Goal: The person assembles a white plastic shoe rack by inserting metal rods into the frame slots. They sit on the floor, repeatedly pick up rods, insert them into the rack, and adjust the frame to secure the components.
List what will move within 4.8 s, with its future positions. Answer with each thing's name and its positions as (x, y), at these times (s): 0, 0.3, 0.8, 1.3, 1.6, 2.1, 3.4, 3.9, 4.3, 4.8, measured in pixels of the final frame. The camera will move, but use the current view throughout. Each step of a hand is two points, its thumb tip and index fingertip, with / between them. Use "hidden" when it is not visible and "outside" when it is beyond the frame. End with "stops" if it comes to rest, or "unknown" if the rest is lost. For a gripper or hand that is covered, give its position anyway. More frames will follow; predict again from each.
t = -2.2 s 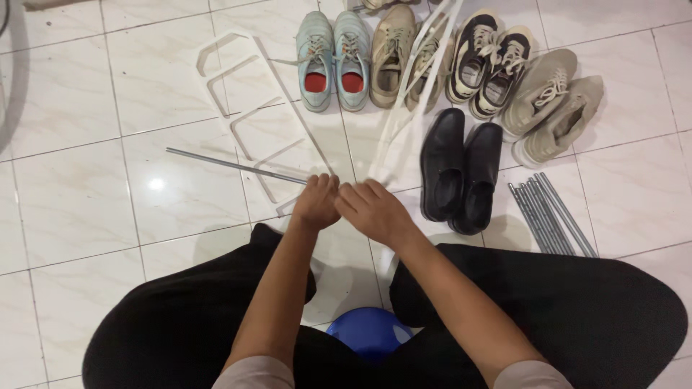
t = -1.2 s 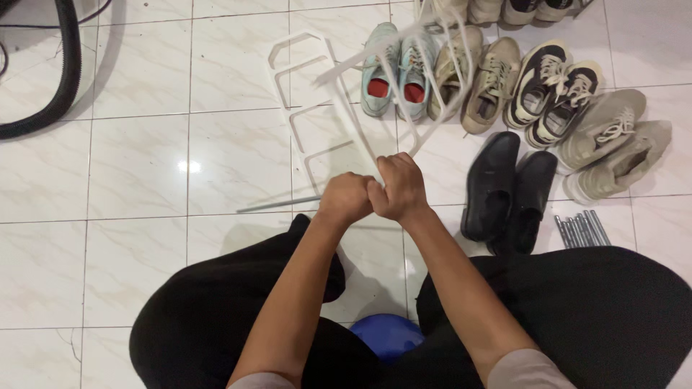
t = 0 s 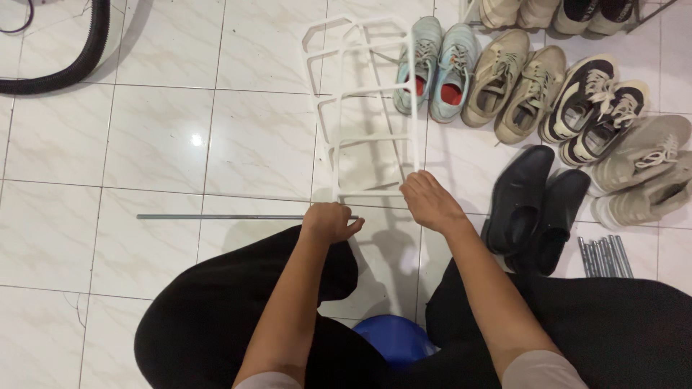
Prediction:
thin metal rod: (250, 217) (250, 220) (259, 219) (277, 214) (289, 220) (282, 200) (427, 180) outside outside (628, 374)
white plastic rack side frame: (376, 108) (357, 107) (353, 111) (350, 108) (353, 107) (350, 105) (342, 132) stops
left hand: (361, 220)/(340, 223) (348, 219)/(333, 220) (339, 210)/(324, 202) (339, 190)/(326, 187) (332, 185)/(325, 185) (340, 167)/(328, 169) (360, 150)/(342, 166) (554, 177)/(549, 172) (652, 254)/(652, 240) (584, 281)/(603, 270)
right hand: (409, 198)/(404, 190) (406, 196)/(397, 187) (402, 197)/(394, 190) (393, 174)/(403, 164) (389, 175)/(398, 166) (381, 168)/(390, 153) (488, 202)/(504, 197) outside outside outside

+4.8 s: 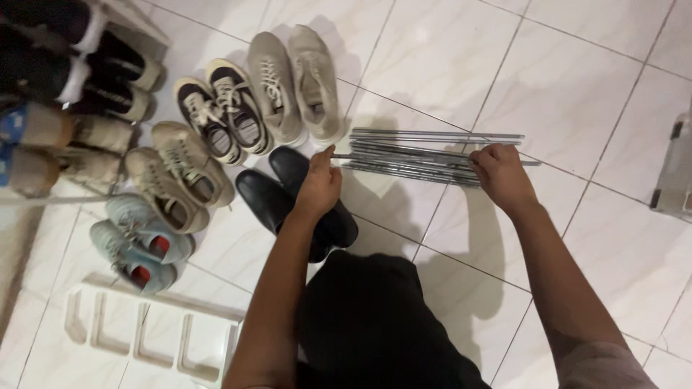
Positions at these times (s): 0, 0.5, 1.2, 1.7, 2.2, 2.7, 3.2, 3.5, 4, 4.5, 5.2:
thin metal rod: (436, 160) (429, 172) hidden hidden hidden hidden hidden hidden hidden hidden hidden
white plastic rack side frame: (157, 335) (157, 335) (157, 335) (157, 335) (157, 335) (157, 335) (165, 331) (173, 323) (189, 326) (155, 357) outside
white plastic rack side frame: (159, 337) (159, 337) (159, 337) (159, 337) (159, 337) (159, 337) (169, 330) (177, 323) (192, 327) (159, 358) outside
left hand: (337, 169)/(332, 145) (355, 190)/(350, 169) (342, 176)/(345, 160) (238, 261)/(235, 251) (202, 377)/(198, 370) outside (228, 367)/(229, 371) (238, 359)/(239, 358) (244, 360)/(244, 364) outside outside
right hand: (473, 166)/(472, 158) (462, 179)/(459, 173) (453, 173)/(454, 162) (320, 189)/(317, 183) (212, 301)/(212, 288) (158, 366)/(160, 350) (230, 312)/(231, 291) (247, 308)/(239, 289) (256, 295)/(253, 287) (230, 331)/(219, 312) (209, 366)/(212, 338)

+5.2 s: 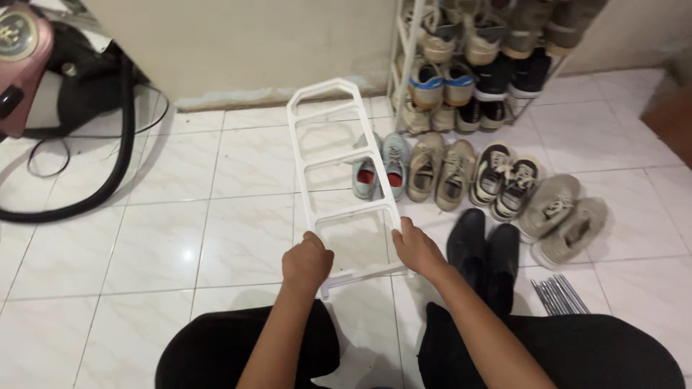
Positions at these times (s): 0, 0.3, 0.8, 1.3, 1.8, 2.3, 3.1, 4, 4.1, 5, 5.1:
white plastic rack side frame: (346, 182) (406, 199) (566, 218) outside (626, 301) (599, 297) (646, 278) stops
white plastic rack side frame: (347, 186) (406, 203) (563, 223) outside (621, 303) (595, 299) (642, 281) stops
left hand: (322, 253)/(308, 249) (384, 264)/(365, 255) (511, 283)/(491, 258) (573, 278)/(574, 261) (550, 300)/(544, 283) (530, 298)/(525, 282) (549, 275)/(547, 267) (462, 192)/(455, 186) (452, 184)/(444, 179) (467, 30)/outside (471, 22)/outside
right hand: (394, 231)/(403, 226) (461, 252)/(470, 253) (610, 306)/(619, 308) (677, 343)/(681, 348) (592, 361)/(593, 371) (563, 351)/(566, 358) (582, 313)/(596, 313) (527, 206)/(537, 197) (519, 201)/(528, 191) (519, 41)/outside (523, 19)/outside

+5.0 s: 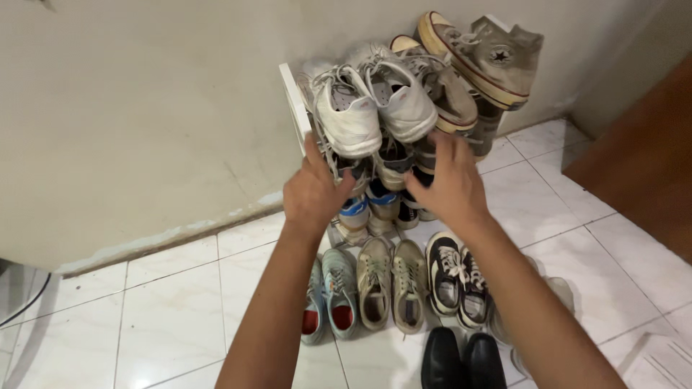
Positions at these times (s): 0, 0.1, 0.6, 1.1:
white sneaker: (396, 94) (396, 94) (388, 83) (385, 73)
left hand: (349, 174)/(309, 130) (352, 164)/(313, 108) (378, 146)/(326, 88) (367, 151)/(342, 108)
right hand: (408, 176)/(433, 134) (403, 154)/(434, 103) (391, 130)/(418, 74) (388, 122)/(429, 70)

